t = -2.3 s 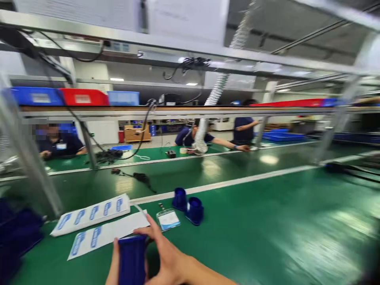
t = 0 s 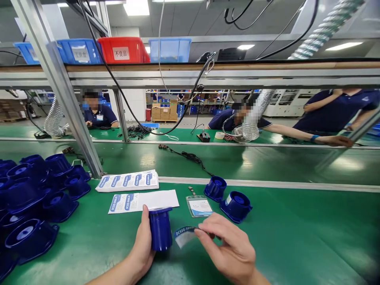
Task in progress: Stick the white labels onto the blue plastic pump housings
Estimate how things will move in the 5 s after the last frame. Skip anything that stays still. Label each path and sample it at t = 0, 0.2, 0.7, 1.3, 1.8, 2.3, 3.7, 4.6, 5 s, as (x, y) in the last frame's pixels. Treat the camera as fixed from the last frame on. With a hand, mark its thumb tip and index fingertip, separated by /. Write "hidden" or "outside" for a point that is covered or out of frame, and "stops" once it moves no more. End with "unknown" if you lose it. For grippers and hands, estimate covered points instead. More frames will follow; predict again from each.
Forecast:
white and blue printed label: (186, 235) (183, 230) (178, 240) (175, 239) stops
right hand: (199, 230)/(199, 229) (191, 225)/(193, 228) (185, 233)/(188, 241) (183, 234)/(185, 241) stops

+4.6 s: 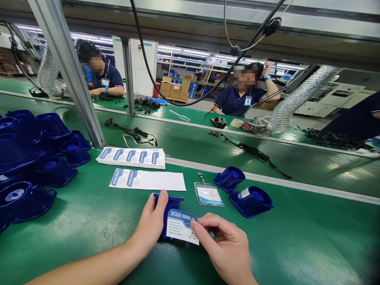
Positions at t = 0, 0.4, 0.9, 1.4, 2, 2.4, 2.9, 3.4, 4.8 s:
blue plastic pump housing: (170, 215) (170, 214) (170, 214) (169, 214) (169, 214) (170, 214) (169, 214) (169, 214) (176, 223)
white and blue printed label: (183, 226) (183, 226) (183, 226) (184, 226) (184, 229) (183, 228) (182, 228) (182, 227) (184, 234)
left hand: (168, 189)/(171, 196) (168, 189)/(170, 197) (169, 189)/(171, 198) (166, 187)/(170, 195) (167, 188)/(171, 195) (167, 188)/(171, 195) (168, 188)/(171, 196) (169, 188)/(171, 197) (175, 203)/(170, 205)
right hand: (192, 222)/(194, 230) (192, 222)/(195, 231) (192, 221)/(194, 230) (198, 225)/(201, 232) (195, 225)/(198, 232) (194, 226)/(196, 232) (194, 226)/(196, 232) (193, 224)/(195, 230) (174, 230)/(178, 199)

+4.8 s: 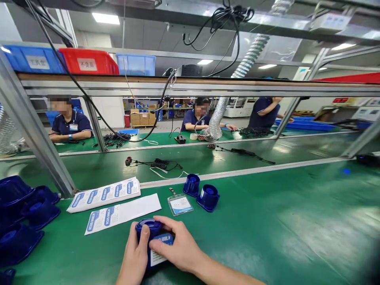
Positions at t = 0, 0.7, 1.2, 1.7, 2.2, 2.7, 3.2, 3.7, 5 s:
blue plastic pump housing: (153, 241) (150, 240) (156, 237) (161, 234) (164, 245) (162, 244) stops
white and blue printed label: (161, 249) (158, 246) (162, 238) (167, 231) (169, 243) (167, 244) (167, 241) stops
left hand: (146, 221)/(147, 227) (142, 218)/(144, 220) unknown
right hand: (151, 248)/(153, 219) (150, 239)/(153, 220) unknown

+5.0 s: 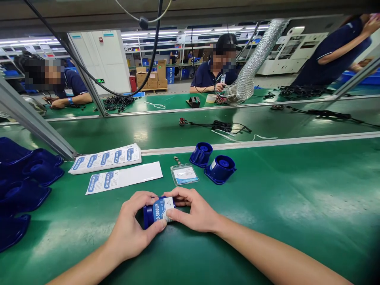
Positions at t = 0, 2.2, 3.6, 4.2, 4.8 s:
blue plastic pump housing: (158, 212) (157, 215) (160, 224) (159, 222) (162, 228)
white and blue printed label: (163, 209) (163, 215) (164, 227) (165, 226) (168, 233)
left hand: (163, 219)/(155, 209) (164, 220)/(155, 207) (154, 207)/(160, 213) (150, 206)/(154, 195) (156, 212)/(157, 197)
right hand: (167, 218)/(164, 199) (170, 246)/(161, 205) (156, 213)/(163, 213) (153, 242)/(156, 218) (157, 221)/(162, 217)

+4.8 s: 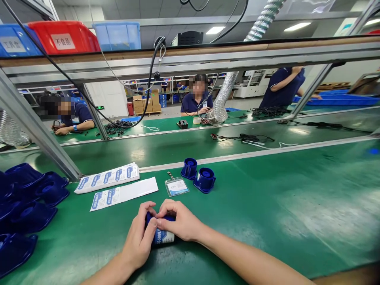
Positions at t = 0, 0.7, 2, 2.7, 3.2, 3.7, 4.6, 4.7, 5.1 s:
blue plastic pump housing: (159, 231) (161, 220) (152, 216) (155, 215) (156, 218) (156, 218) (160, 217) (160, 219) (161, 222)
white and blue printed label: (164, 235) (166, 228) hidden hidden (154, 227) (156, 223) (161, 221) (162, 224) (164, 229)
left hand: (154, 217)/(155, 206) (134, 213)/(145, 196) unknown
right hand: (155, 224)/(159, 222) (168, 215)/(155, 206) (163, 251)/(157, 206) (163, 247)/(157, 204) (163, 222)/(159, 200) (164, 217)/(159, 199) (167, 208)/(156, 201) (167, 209)/(154, 203) (167, 212)/(152, 206)

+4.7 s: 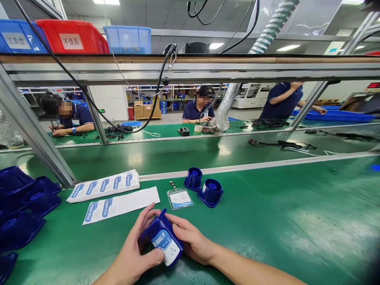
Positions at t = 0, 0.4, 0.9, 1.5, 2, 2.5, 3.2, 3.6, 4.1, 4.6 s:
blue plastic pump housing: (163, 240) (165, 243) (154, 226) (153, 231) stops
white and blue printed label: (166, 246) (169, 253) (161, 231) (163, 235) stops
left hand: (162, 251)/(154, 207) (167, 261)/(159, 213) (162, 233)/(142, 215) (162, 237)/(140, 222) (163, 237)/(141, 222) (163, 237)/(140, 223) (161, 236)/(139, 221) (159, 242)/(138, 222) stops
right hand: (173, 228)/(157, 219) (173, 232)/(154, 222) (174, 231)/(174, 224) (176, 231)/(170, 228) (176, 230)/(172, 233) (176, 229)/(172, 232) (176, 228)/(170, 230) (174, 227)/(171, 231) (174, 228)/(171, 228) (177, 227)/(170, 222)

